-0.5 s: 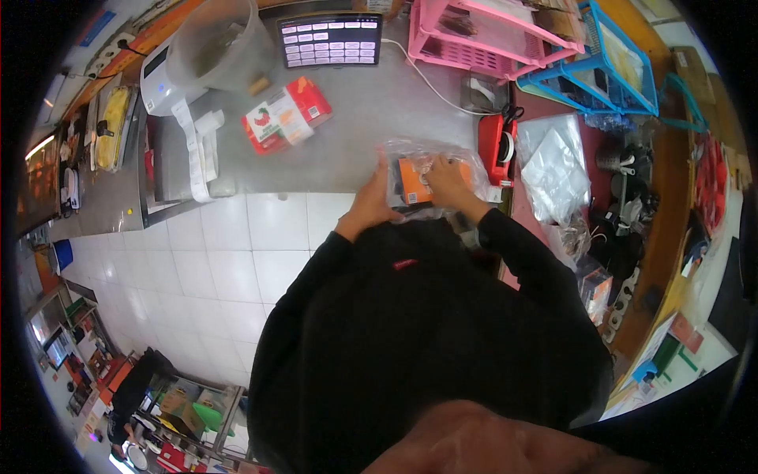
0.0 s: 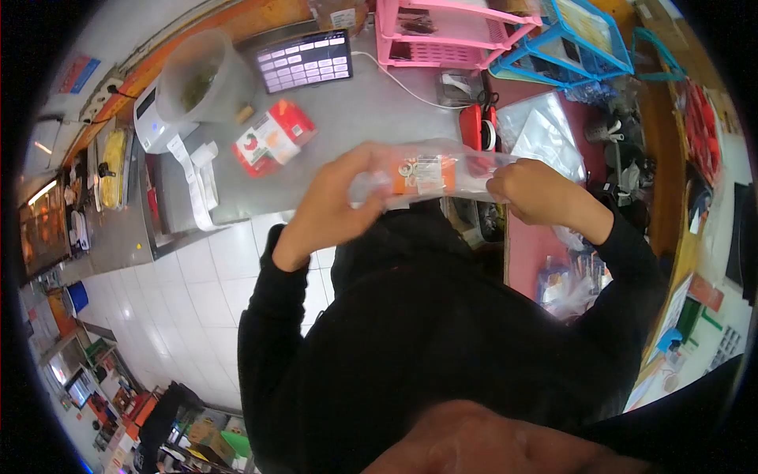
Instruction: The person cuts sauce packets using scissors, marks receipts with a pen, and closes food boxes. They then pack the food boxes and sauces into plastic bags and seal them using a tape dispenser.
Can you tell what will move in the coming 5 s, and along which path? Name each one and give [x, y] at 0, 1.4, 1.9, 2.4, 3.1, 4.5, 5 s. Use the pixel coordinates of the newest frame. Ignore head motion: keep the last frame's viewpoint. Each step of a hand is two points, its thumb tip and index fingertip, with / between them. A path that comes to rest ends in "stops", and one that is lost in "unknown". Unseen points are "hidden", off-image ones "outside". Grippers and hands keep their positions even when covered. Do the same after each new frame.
clear plastic bag with orange food boxes: [424, 175] [528, 188] [501, 190] [431, 158] [432, 158] [432, 168] [430, 169]
left hand: [382, 198]/[394, 163] [486, 246]/[497, 244] [490, 167]/[491, 144] [430, 161]/[428, 164] [434, 163]/[432, 166] [425, 158]/[425, 159] [428, 162]/[427, 157]
right hand: [503, 207]/[496, 193] [552, 182]/[546, 133] [478, 157]/[486, 123] [474, 73]/[475, 70] [461, 69]/[463, 68] [439, 172]/[443, 159] [438, 166]/[435, 167]

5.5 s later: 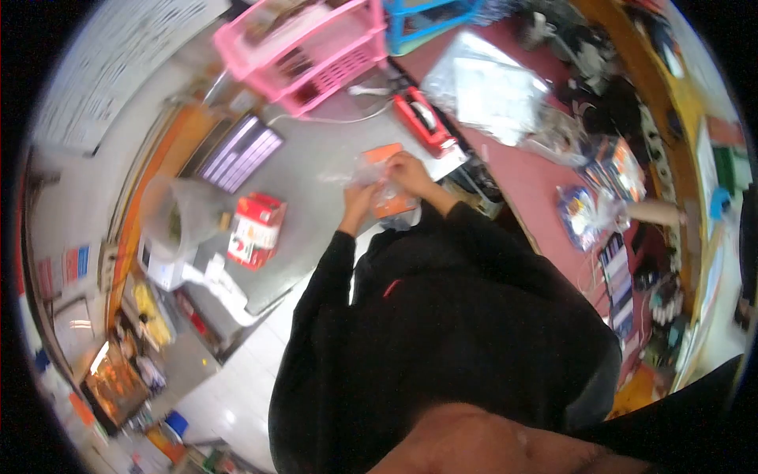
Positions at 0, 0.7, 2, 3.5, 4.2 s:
clear plastic bag with orange food boxes: [387, 184] [407, 197] [619, 244] [636, 255] hidden
left hand: [378, 182]/[375, 174] [403, 191]/[399, 188] [619, 229]/[613, 226] [619, 340]/[641, 331] [221, 223]/[205, 215]
right hand: [387, 170]/[387, 169] [595, 223]/[604, 227] [661, 274]/[666, 261] [602, 273]/[597, 263] [500, 193]/[510, 181]

